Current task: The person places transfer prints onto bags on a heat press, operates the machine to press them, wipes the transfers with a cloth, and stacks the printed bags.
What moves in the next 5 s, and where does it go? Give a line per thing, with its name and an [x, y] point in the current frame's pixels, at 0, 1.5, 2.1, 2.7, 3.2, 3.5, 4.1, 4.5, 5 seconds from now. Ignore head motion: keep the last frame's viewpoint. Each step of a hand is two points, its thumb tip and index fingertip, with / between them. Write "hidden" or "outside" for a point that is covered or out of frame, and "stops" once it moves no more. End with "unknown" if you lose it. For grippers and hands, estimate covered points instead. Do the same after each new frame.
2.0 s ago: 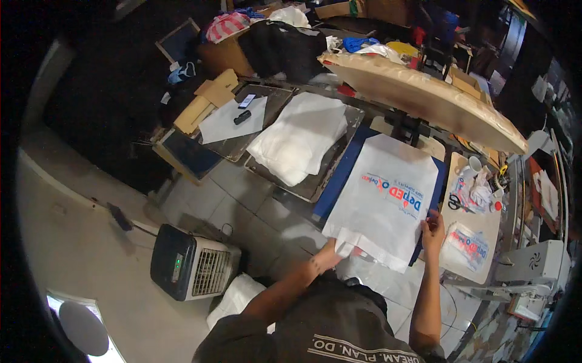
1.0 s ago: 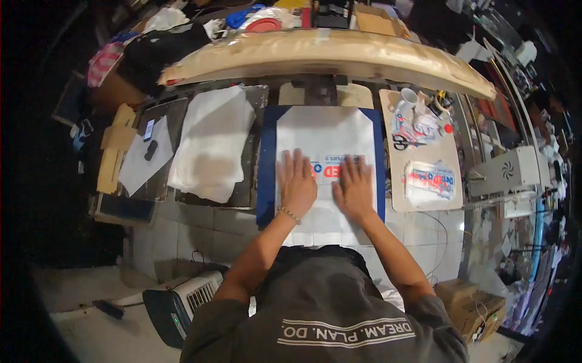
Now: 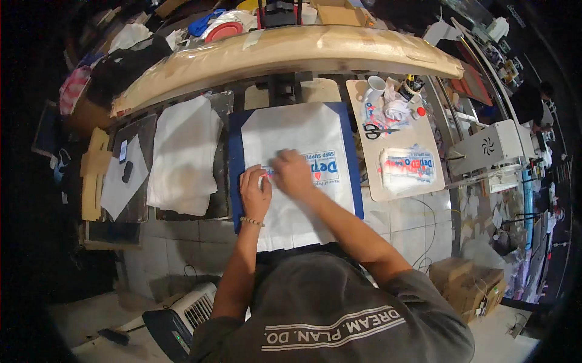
left hand: [263, 177]/[264, 172] [261, 174]/[257, 164] [270, 175]/[268, 173] [255, 170]/[253, 164] [315, 180]/[310, 157] [316, 179]/[309, 155] [320, 199]/[319, 187] [321, 195]/[319, 188] [310, 172]/[307, 175]
right hand: [277, 174]/[274, 164] [324, 178]/[325, 170] [317, 187]/[321, 167] [318, 188]/[323, 170] [338, 170]/[343, 165] [374, 131]/[381, 127] [336, 192]/[339, 186] [337, 192]/[339, 184] [332, 194]/[335, 184]

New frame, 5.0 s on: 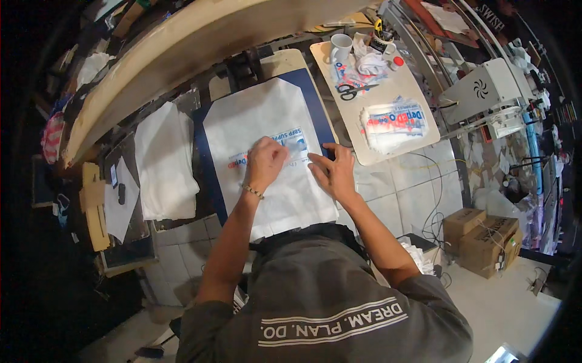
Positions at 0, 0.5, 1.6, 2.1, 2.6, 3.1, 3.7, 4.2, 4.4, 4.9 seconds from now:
white wiping cloth: [371, 63] [371, 63] [383, 44] [267, 145] [288, 130] [278, 139] [280, 137] [287, 134] [274, 135] [278, 165]
left hand: [284, 150]/[282, 154] [286, 162]/[282, 149] [284, 165]/[275, 141] [270, 160]/[268, 145] [293, 134]/[293, 127] [279, 147]/[281, 140] [284, 147]/[283, 146] [292, 145]/[291, 140] [279, 143]/[279, 139] [291, 164]/[290, 162]
right hand: [312, 168]/[313, 157] [322, 152]/[324, 144] [410, 52]/[402, 37] [306, 152]/[306, 134] [303, 156]/[306, 132] [305, 155]/[312, 130] [304, 161]/[311, 131] [302, 162]/[308, 129] [307, 158]/[310, 129] [314, 155]/[301, 137]

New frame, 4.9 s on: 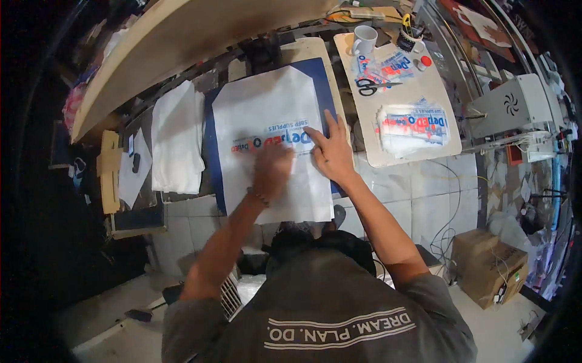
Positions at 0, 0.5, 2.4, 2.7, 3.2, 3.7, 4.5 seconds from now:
white wiping cloth: [277, 154] [291, 155] [268, 143] [264, 144] [229, 161] [222, 170] [379, 64]
left hand: [294, 155]/[293, 153] [306, 157]/[305, 159] [296, 130]/[296, 130] [291, 136]/[290, 139] [259, 141]/[259, 144] [251, 153]/[248, 155] [261, 179]/[256, 165]
right hand: [319, 148]/[307, 128] [317, 149]/[308, 129] [318, 148]/[311, 126] [307, 151]/[309, 127] [305, 150]/[310, 126] [301, 151]/[305, 127] [378, 77]/[394, 52]

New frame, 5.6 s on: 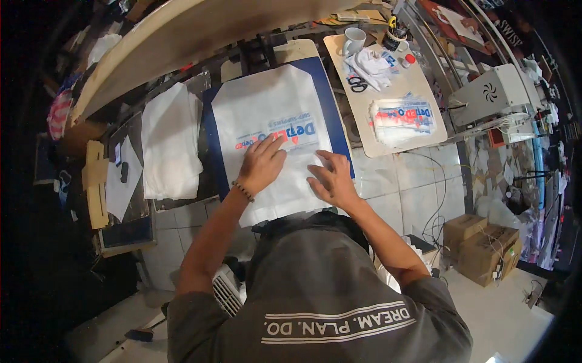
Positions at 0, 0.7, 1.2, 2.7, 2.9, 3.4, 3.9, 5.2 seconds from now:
white printed bag: [274, 145] [274, 145] [274, 145] [432, 296] [414, 297] [399, 305] hidden hidden
clear logo transfer film: [275, 137] [277, 133] [191, 125] [335, 203] [353, 205] [378, 205] hidden hidden
white bag: [171, 143] [171, 143] [171, 143] [171, 143] [171, 143] [171, 143] [171, 143] [209, 161]
left hand: [284, 157]/[282, 150] [260, 116]/[259, 118] [168, 127]/[169, 125] [318, 182]/[321, 180] [341, 192]/[345, 188] [372, 198]/[369, 181] [245, 166]/[243, 164] [188, 189]/[181, 188]
right hand: [313, 181]/[311, 166] [310, 179]/[309, 165] [313, 174]/[313, 160] [409, 304]/[414, 311] [392, 306]/[395, 313] [382, 301]/[382, 306] [441, 201]/[443, 197] [225, 164]/[223, 158]

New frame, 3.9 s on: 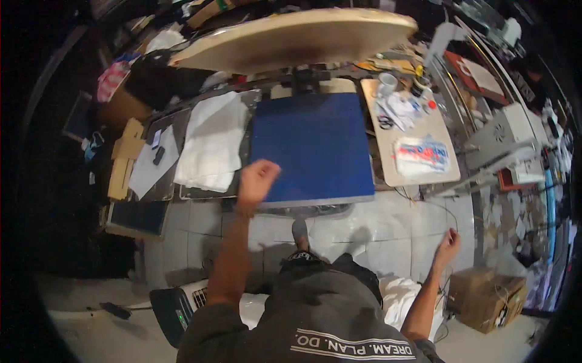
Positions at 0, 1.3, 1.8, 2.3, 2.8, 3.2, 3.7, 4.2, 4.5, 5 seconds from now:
white bag: hidden [250, 164] [304, 167] [315, 165] [321, 153] [317, 153] [309, 152] [308, 154] [311, 149] [310, 146]
white bag: [212, 142] [243, 162] [302, 162] [240, 140] [215, 145] [194, 137] [205, 145] stops
left hand: [278, 170]/[275, 169] [217, 184]/[210, 184] [263, 185]/[256, 183] [207, 165]/[200, 165] [261, 174]/[252, 155] [154, 150]/[155, 131] [276, 170]/[264, 159] [271, 173]/[258, 161] [313, 174]/[313, 162] [390, 179]/[390, 174]
right hand: [448, 233]/[451, 230] [261, 163]/[260, 160] [344, 180]/[351, 165] [340, 175]/[341, 170] [361, 170]/[363, 167] [355, 168]/[357, 166] [342, 168]/[358, 150] [338, 174]/[345, 158] [353, 157]/[357, 154] [399, 167]/[403, 162]

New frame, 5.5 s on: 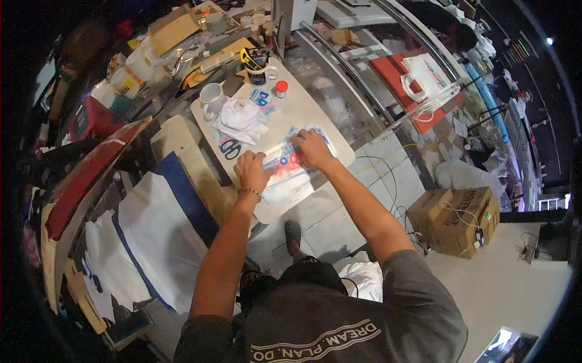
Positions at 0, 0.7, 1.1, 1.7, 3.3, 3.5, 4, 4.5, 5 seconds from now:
white bag: [168, 240] [168, 240] [168, 240] [173, 245] [169, 320] hidden hidden hidden hidden
clear logo transfer film: [289, 157] [278, 156] [170, 238] [174, 237] hidden hidden hidden hidden hidden
heat press upper platen with handle: [84, 195] [84, 195] [84, 195] [84, 195] [117, 294] [152, 291] [165, 264] [163, 259] [158, 259]
black pressure knob: hidden hidden hidden hidden [79, 300] [124, 332] [136, 284] [138, 259] [142, 254]
left hand: [272, 170]/[263, 156] [237, 162]/[237, 157] [145, 243]/[138, 237] [154, 263]/[147, 258] unknown
right hand: [301, 159]/[291, 142] [302, 138]/[304, 133] [186, 218]/[183, 211] [216, 222]/[211, 205] [191, 347]/[191, 343] outside/[185, 360] [179, 326]/[174, 312] [191, 329]/[207, 313] [191, 334]/[205, 318]

